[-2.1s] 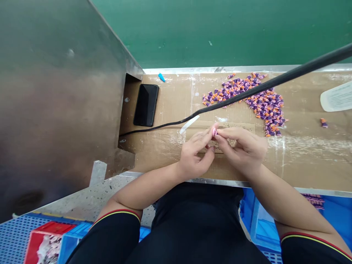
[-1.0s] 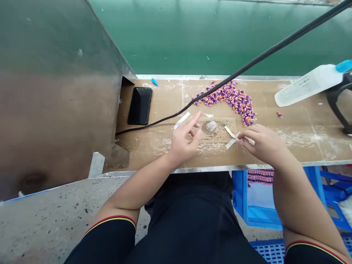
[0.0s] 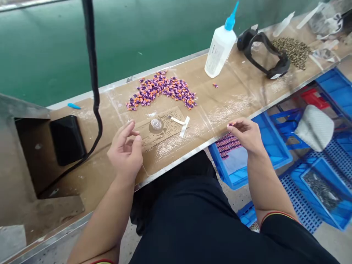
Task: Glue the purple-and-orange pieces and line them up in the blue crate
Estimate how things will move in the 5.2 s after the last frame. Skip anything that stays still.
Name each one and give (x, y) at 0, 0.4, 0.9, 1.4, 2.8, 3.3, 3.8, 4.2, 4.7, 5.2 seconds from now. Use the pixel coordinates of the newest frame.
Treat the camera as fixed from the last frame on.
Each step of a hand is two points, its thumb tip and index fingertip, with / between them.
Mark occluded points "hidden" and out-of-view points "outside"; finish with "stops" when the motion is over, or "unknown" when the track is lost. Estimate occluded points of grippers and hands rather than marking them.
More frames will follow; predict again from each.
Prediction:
purple-and-orange piece: (230, 125) (184, 144) (161, 143) (157, 147) (154, 125) (139, 137) (141, 137) (135, 139) (134, 139) (132, 140)
small pink part: (228, 127) (180, 146) (157, 143) (155, 148) (130, 138) (132, 135) (131, 138) stops
left hand: (139, 136)/(134, 123) (177, 155)/(177, 146) (159, 148)/(158, 141) (158, 152)/(157, 146) (125, 137)/(134, 136) (132, 140)/(134, 135) (125, 139)/(135, 137) (124, 139)/(134, 140) (127, 140)/(134, 141) (128, 143)/(133, 141)
right hand: (224, 128)/(227, 128) (180, 146)/(183, 146) (161, 145)/(162, 145) (160, 148)/(156, 150) (155, 123)/(154, 126) (141, 138)/(139, 138) (143, 139)/(140, 136) (138, 142)/(130, 141) (139, 142)/(131, 141) (136, 143)/(131, 144)

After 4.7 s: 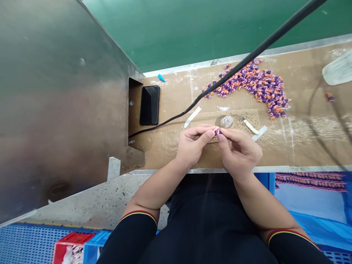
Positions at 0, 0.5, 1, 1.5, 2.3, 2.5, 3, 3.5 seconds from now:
purple-and-orange piece: (218, 132) (219, 133) (224, 132) (226, 132) (229, 134) (246, 133) (274, 137) (304, 142)
small pink part: (216, 131) (217, 133) (222, 131) (224, 132) (227, 133) (242, 132) (270, 139) (298, 142)
left hand: (217, 132)/(215, 132) (219, 136)/(219, 135) (220, 142)/(227, 133) (220, 144)/(232, 134) (220, 142)/(229, 133) (215, 138)/(222, 128) (213, 136)/(221, 130) (212, 133)/(216, 129)
right hand: (218, 135)/(216, 132) (217, 137)/(216, 137) (223, 137)/(222, 134) (226, 137)/(225, 136) (228, 139)/(224, 136) (248, 135)/(245, 131) (280, 139)/(268, 132) (304, 145)/(293, 143)

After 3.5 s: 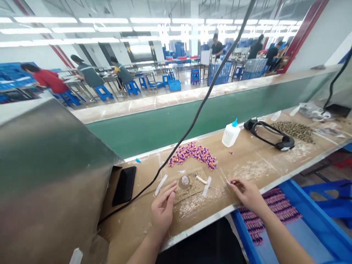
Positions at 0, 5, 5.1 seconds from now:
right hand: (231, 184)/(229, 184) (187, 180)/(186, 183) (187, 180)/(186, 182)

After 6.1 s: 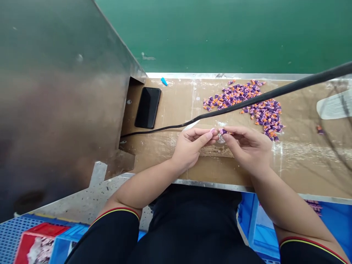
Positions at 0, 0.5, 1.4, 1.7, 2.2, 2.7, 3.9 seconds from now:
purple-and-orange piece: (223, 132) (218, 136) (219, 138) (222, 135) (222, 136) (224, 135) (269, 169)
small pink part: (215, 132) (214, 135) (218, 137) (220, 134) (221, 134) (223, 133) hidden
left hand: (216, 133)/(215, 132) (216, 137)/(215, 135) (218, 141)/(221, 138) (217, 146)/(225, 136) (217, 147)/(225, 136) (218, 148)/(226, 137) (217, 147)/(222, 140)
right hand: (223, 135)/(220, 132) (218, 140)/(215, 139) (219, 141)/(217, 143) (221, 139)/(219, 139) (223, 138)/(220, 138) (224, 140)/(220, 139) (272, 172)/(269, 170)

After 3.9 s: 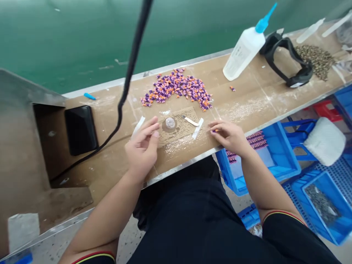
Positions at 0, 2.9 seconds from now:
right hand: (216, 132)/(215, 132) (249, 170)/(247, 172)

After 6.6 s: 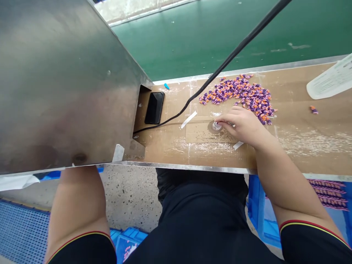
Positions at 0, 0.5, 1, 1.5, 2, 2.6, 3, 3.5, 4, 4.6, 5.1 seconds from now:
purple-and-orange piece: (217, 123) (219, 115) (219, 114) (209, 119) (209, 118) (206, 117) (207, 119) (209, 116) (211, 115) (247, 136) (274, 151)
small pink part: hidden (163, 157) (207, 117) (207, 120) (202, 115) (204, 118) (205, 119) (208, 116) (209, 114) (243, 135) (269, 151)
right hand: (219, 122)/(213, 124) (220, 116)/(216, 118) (220, 113)/(218, 114) (210, 118)/(209, 119) (209, 121)/(206, 120) (207, 121)/(206, 121) (206, 122)/(207, 123) (208, 120)/(208, 121) (211, 117)/(209, 120) (251, 146)/(248, 150) (274, 154)/(273, 152)

